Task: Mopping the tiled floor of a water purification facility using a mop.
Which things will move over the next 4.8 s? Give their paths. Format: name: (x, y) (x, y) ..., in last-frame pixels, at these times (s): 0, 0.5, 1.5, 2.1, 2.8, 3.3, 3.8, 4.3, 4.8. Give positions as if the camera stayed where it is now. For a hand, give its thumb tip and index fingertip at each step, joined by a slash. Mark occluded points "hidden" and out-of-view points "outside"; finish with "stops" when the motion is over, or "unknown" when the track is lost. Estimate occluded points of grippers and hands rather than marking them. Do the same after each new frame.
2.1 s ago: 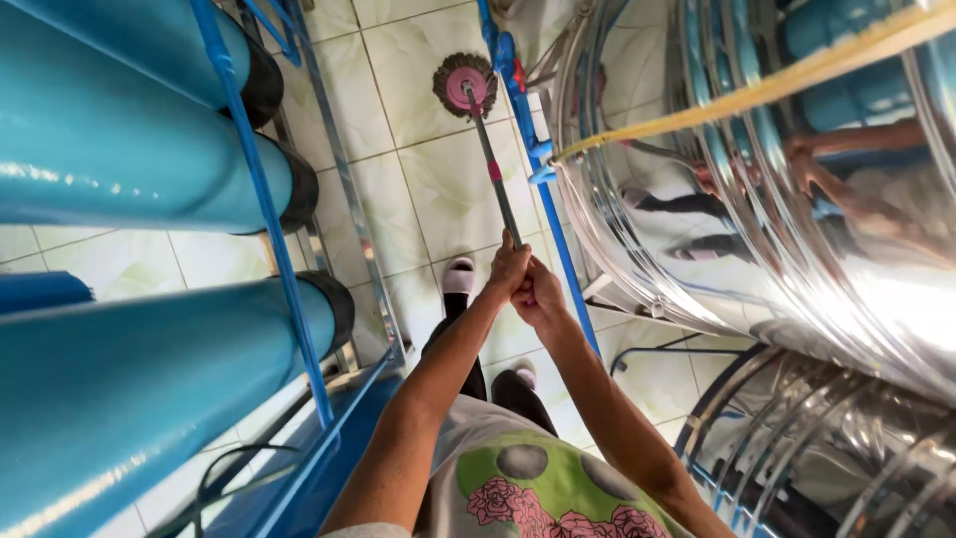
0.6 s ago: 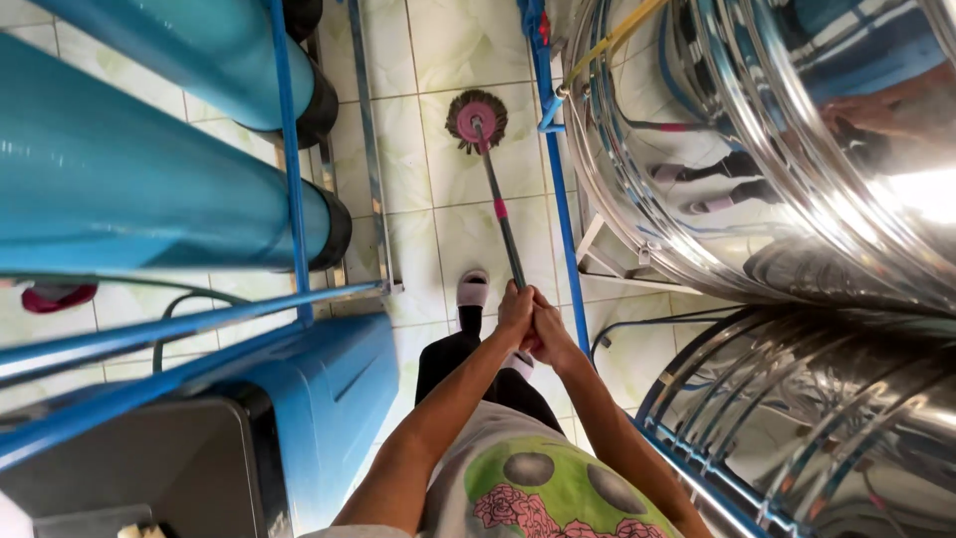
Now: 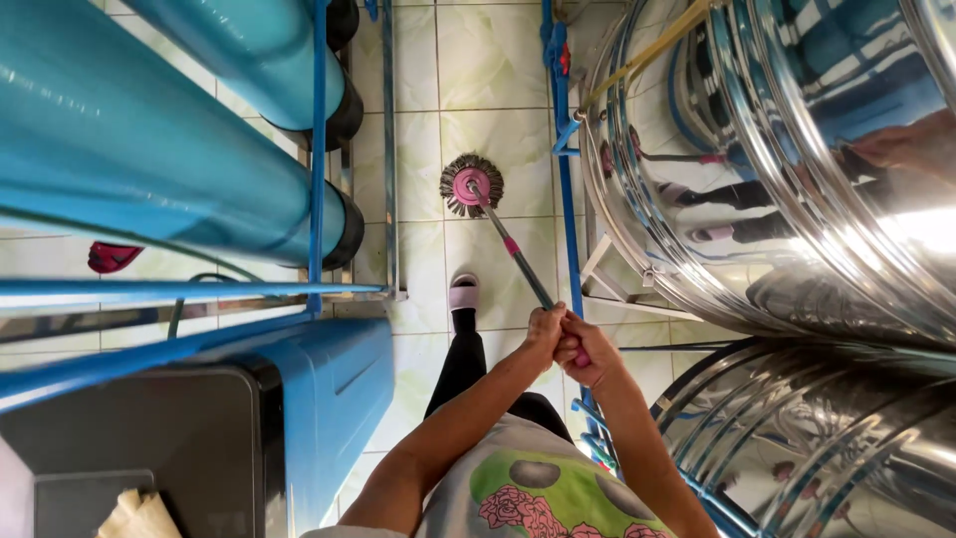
pink spin mop with metal handle: (511, 245) (466, 128) (462, 129) (467, 126) (431, 13) (487, 39) outside outside (509, 21)
left hand: (561, 301)/(564, 319) (511, 193)/(511, 203) (521, 187)/(516, 200) (514, 193)/(507, 209) (466, 96)/(466, 115) (506, 124)/(492, 140) (496, 37)/(489, 54) (503, 50)/(494, 65) (510, 110)/(501, 123)
right hand: (564, 318)/(566, 312) (505, 191)/(506, 181) (527, 189)/(521, 184) (519, 194)/(512, 180) (458, 63)/(452, 51) (496, 99)/(495, 89) outside (494, 14)/(497, 3) (500, 73)/(506, 60)

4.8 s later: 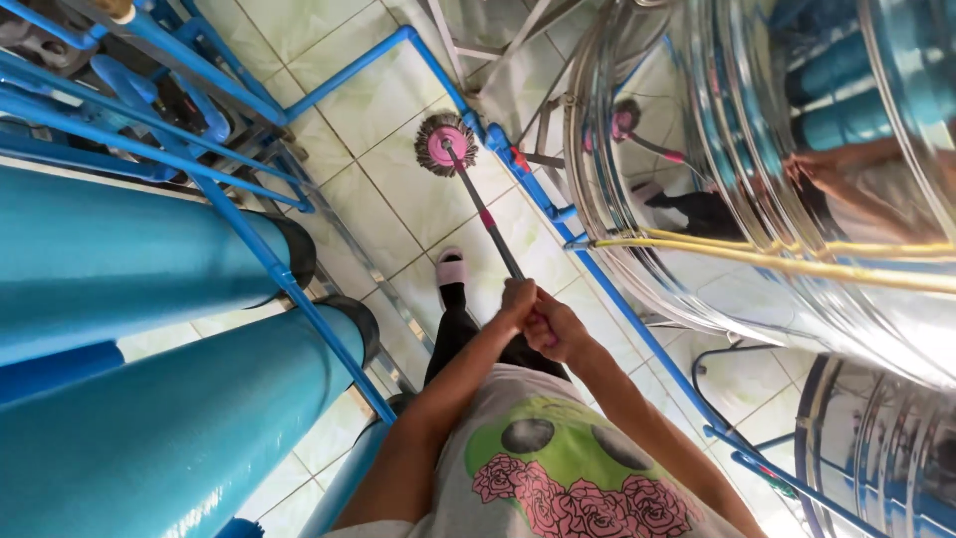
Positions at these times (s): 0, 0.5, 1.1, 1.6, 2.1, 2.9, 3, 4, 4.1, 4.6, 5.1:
pink spin mop with metal handle: (487, 220) (534, 285) (516, 265) (605, 346) (603, 337) (688, 433) (700, 447) (704, 467) (720, 485) (721, 502) (587, 415)
left hand: (530, 281)/(524, 289) (587, 355)/(549, 327) (556, 320)/(524, 295) (659, 400)/(649, 395) (640, 380)/(605, 357) (733, 484)/(697, 457) (743, 498)/(700, 469) (739, 509)/(702, 484) (762, 531)/(719, 502) outside/(739, 521) (618, 432)/(597, 420)
right hand: (531, 303)/(527, 285) (598, 380)/(592, 372) (558, 350)/(556, 341) (694, 451)/(691, 445) (663, 422)/(661, 417) outside/(765, 532) outside outside outside outside (647, 481)/(639, 473)

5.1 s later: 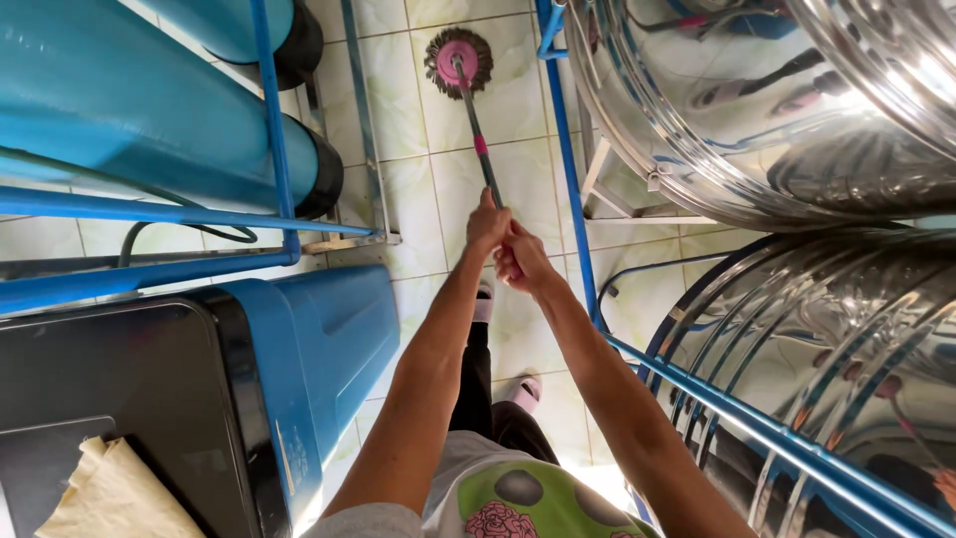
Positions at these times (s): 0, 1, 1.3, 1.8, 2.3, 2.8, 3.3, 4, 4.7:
pink spin mop with metal handle: (481, 146) (461, 260) (414, 160) (440, 254) (480, 351) (451, 283) (532, 414) (537, 375) (535, 397)
left hand: (505, 207)/(492, 193) (509, 326)/(485, 303) (459, 219)/(440, 193) (495, 316)/(464, 293) (535, 410)/(499, 383) (495, 345)/(464, 313) (536, 504)/(518, 451) (526, 459)/(513, 413) (507, 455)/(503, 451)
right hand: (503, 226)/(500, 218) (515, 360)/(506, 341) (465, 237)/(460, 226) (497, 350)/(492, 330) (545, 464)/(535, 446) (498, 383)/(492, 367) outside/(537, 526) (524, 508)/(526, 484) (502, 518)/(505, 502)

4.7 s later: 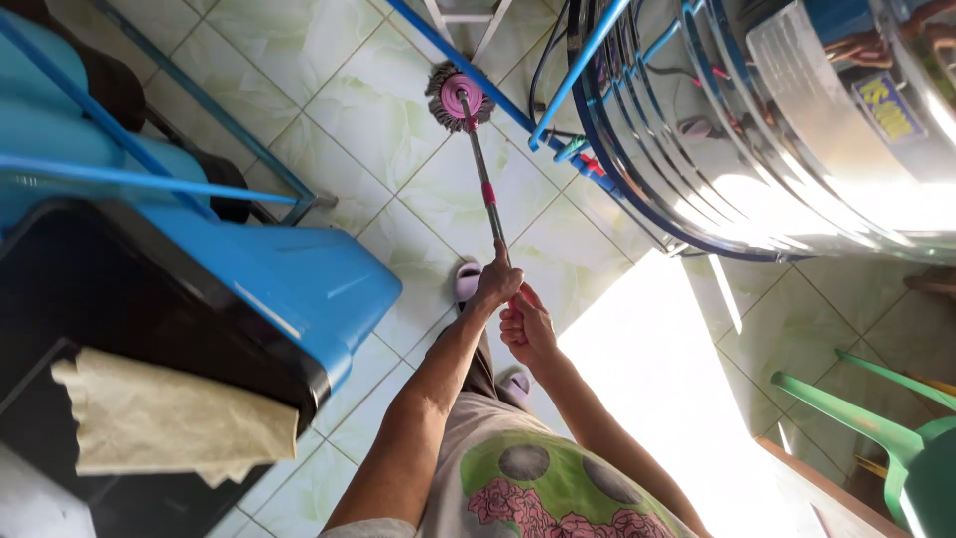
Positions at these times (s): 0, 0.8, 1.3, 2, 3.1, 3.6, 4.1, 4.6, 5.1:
pink spin mop with metal handle: (488, 194) (514, 291) (490, 255) (486, 250) (392, 234) (524, 304) (567, 328) (508, 387) (491, 383)
left hand: (517, 276)/(514, 277) (535, 367)/(514, 333) (526, 333)/(499, 305) (535, 292)/(508, 273) (458, 274)/(425, 262) (571, 363)/(537, 338) (579, 392)/(573, 406) (492, 468)/(494, 472) (461, 491)/(457, 461)
right hand: (516, 291)/(513, 280) (533, 404)/(532, 386) (524, 369)/(530, 345) (552, 333)/(537, 305) (466, 293)/(455, 283) (587, 401)/(578, 383) (592, 433)/(586, 426) (507, 441)/(505, 433) (460, 445)/(463, 445)

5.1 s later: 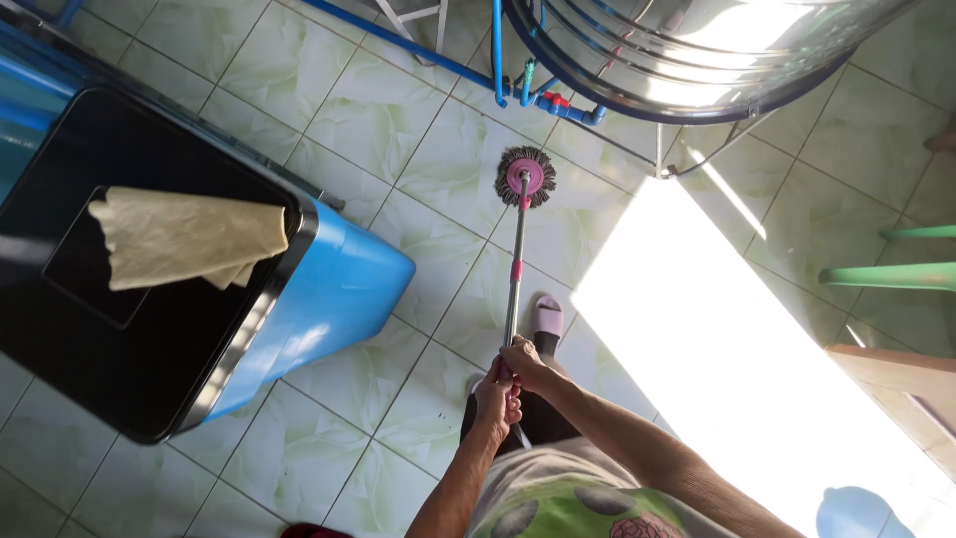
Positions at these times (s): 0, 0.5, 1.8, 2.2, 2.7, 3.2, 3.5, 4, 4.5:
pink spin mop with metal handle: (517, 271) (511, 203) (524, 222) (522, 307) (560, 222) (504, 286) (468, 306) (508, 328) (559, 388)
left hand: (511, 375)/(501, 353) (513, 291)/(507, 274) (515, 307)/(517, 301) (487, 402)/(488, 380) (532, 307)/(532, 289) (474, 363)/(479, 355) (450, 379)/(458, 373) (523, 380)/(520, 363) (617, 432)/(612, 428)
right hand: (504, 348)/(507, 349) (503, 274)/(511, 278) (506, 294)/(509, 310) (483, 376)/(479, 397) (527, 286)/(523, 303) (478, 346)/(481, 364) (450, 363)/(452, 379) (533, 414)/(537, 410) (646, 490)/(627, 457)

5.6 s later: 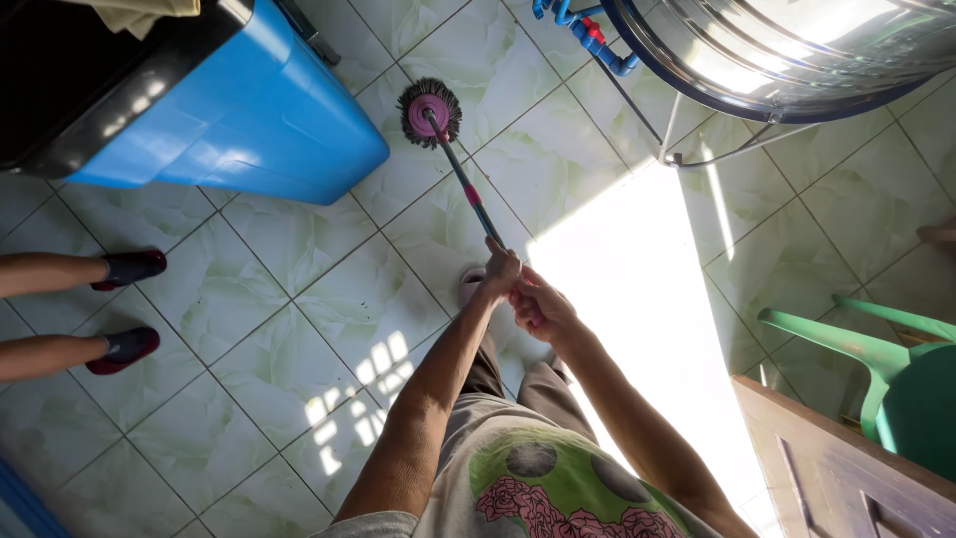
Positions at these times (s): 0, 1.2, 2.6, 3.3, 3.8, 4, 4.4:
pink spin mop with metal handle: (472, 196) (450, 143) (525, 148) (608, 224) (616, 213) (619, 189) (602, 220)
left hand: (511, 250)/(485, 238) (494, 193)/(469, 189) (553, 216)/(519, 199) (601, 300)/(603, 296) (588, 284)/(577, 248) (580, 272)/(571, 235) (575, 307)/(563, 272)
right hand: (519, 281)/(515, 265) (497, 204)/(492, 199) (562, 231)/(559, 216) (626, 320)/(627, 312) (600, 301)/(602, 285) (592, 288)/(594, 273) (587, 325)/(587, 310)

